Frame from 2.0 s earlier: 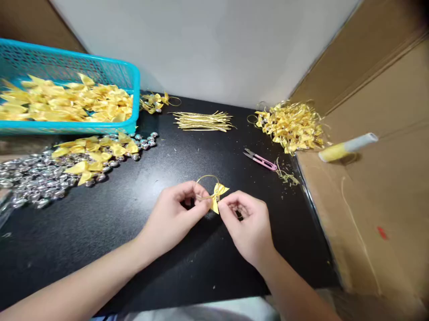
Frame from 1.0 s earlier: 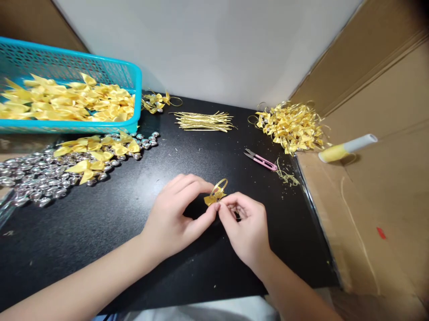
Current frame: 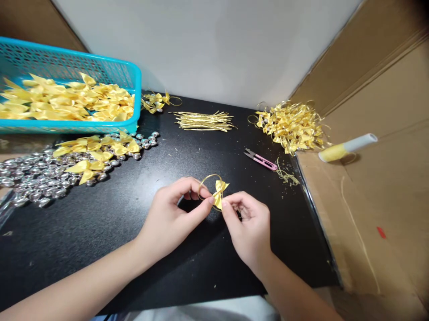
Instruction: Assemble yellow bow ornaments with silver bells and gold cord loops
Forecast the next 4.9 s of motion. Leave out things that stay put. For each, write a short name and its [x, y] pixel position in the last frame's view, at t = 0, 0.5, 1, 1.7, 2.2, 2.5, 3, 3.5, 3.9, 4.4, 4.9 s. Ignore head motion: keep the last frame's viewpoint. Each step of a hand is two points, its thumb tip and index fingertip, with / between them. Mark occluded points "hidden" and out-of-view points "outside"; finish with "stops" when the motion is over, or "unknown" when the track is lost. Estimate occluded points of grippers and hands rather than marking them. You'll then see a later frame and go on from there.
left hand: [210, 198]/[208, 202] [213, 197]/[213, 198] [212, 195]/[213, 200] [217, 200]/[218, 207] [214, 199]/[212, 205] [215, 199]/[212, 205] [215, 198]/[213, 205] [215, 201]/[214, 209] [213, 198]/[212, 202] [214, 197]/[213, 201] [213, 197]/[213, 206]

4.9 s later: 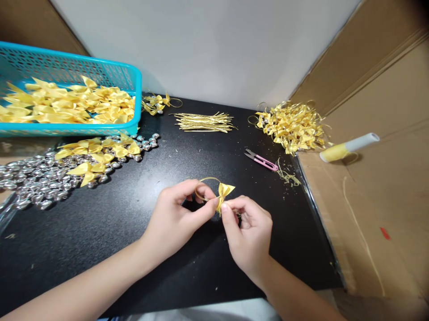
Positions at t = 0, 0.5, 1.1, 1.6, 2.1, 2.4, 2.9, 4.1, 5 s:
yellow bow ornament with silver bell and gold cord: [223, 196] [222, 195] [222, 196] [222, 195] [221, 196] [213, 194] [203, 180] [218, 205] [221, 204]
left hand: [214, 199]/[214, 207] [218, 199]/[216, 199] [219, 199]/[220, 204] [220, 200]/[218, 203] [219, 203]/[220, 207] [211, 197]/[210, 202] [203, 183]/[199, 189] [218, 201]/[219, 209] [216, 208]/[220, 212]
right hand: [225, 207]/[222, 217] [225, 204]/[220, 213] [224, 203]/[219, 210] [224, 203]/[220, 212] [224, 205]/[219, 216] [213, 213]/[218, 224] [270, 192]/[274, 211] [224, 200]/[218, 199] [223, 206]/[222, 210]

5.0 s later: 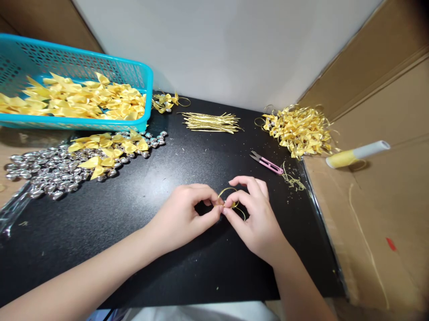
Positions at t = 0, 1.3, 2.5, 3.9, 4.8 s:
left hand: [220, 208]/[224, 212] [225, 201]/[219, 210] [221, 208]/[219, 214] stops

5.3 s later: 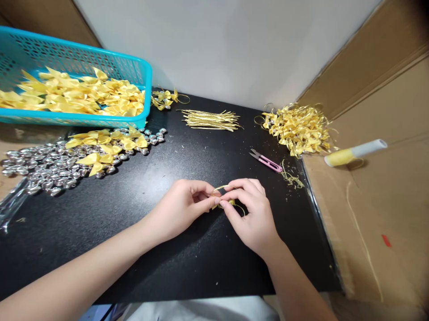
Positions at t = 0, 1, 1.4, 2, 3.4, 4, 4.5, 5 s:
left hand: [222, 201]/[222, 204] [224, 203]/[218, 204] [222, 205]/[212, 201] [220, 206]/[210, 201] [219, 206]/[209, 199] [213, 206]/[209, 203] [214, 203]/[206, 196] [215, 201]/[206, 193]
right hand: [224, 200]/[223, 204] [229, 200]/[224, 205] [227, 200]/[222, 207] [234, 200]/[226, 200] [233, 201]/[227, 196] [230, 199]/[224, 206] [270, 184]/[269, 186] [332, 175]/[347, 166]

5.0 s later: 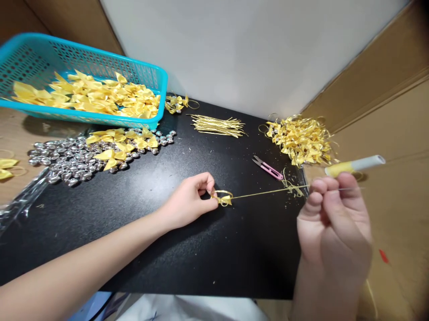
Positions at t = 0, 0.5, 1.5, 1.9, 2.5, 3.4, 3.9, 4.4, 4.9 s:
yellow bow ornament with silver bell and gold cord: [224, 200] [222, 200] [226, 201] [220, 199] [218, 200] [221, 190] [231, 185] [211, 190] [231, 207]
left hand: [217, 203]/[209, 194] [217, 204]/[208, 194] [221, 202]/[221, 202] [217, 203]/[214, 202] [217, 202]/[212, 200] [210, 191]/[208, 179] [246, 200]/[235, 210] [218, 156]/[228, 153] [234, 193]/[235, 205]
right hand: [327, 185]/[341, 178] [371, 178]/[420, 175] outside unknown

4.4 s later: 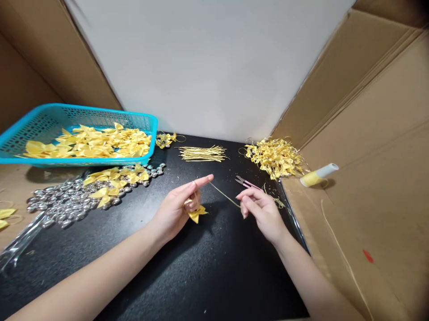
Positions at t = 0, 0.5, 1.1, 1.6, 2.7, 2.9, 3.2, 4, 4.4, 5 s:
yellow bow ornament with silver bell and gold cord: [196, 212] [214, 225] [216, 224] [219, 224] [214, 226] [213, 226] [213, 227] [224, 209] [225, 211] [226, 207]
left hand: [199, 182]/[210, 178] [217, 213]/[221, 224] [218, 222]/[223, 231] [218, 224]/[221, 229] [215, 222]/[217, 229] [214, 221]/[214, 231] [213, 220]/[216, 227] [198, 234]/[208, 228] [232, 202]/[230, 204] [214, 200]/[221, 195]
right hand: [241, 197]/[238, 201] [214, 193]/[210, 197] [216, 201]/[216, 202] [222, 204]/[219, 208] [218, 218]/[215, 217] [216, 222]/[219, 220] [215, 219]/[222, 222] [227, 205]/[232, 209] [226, 199]/[231, 202] [232, 196]/[237, 197]

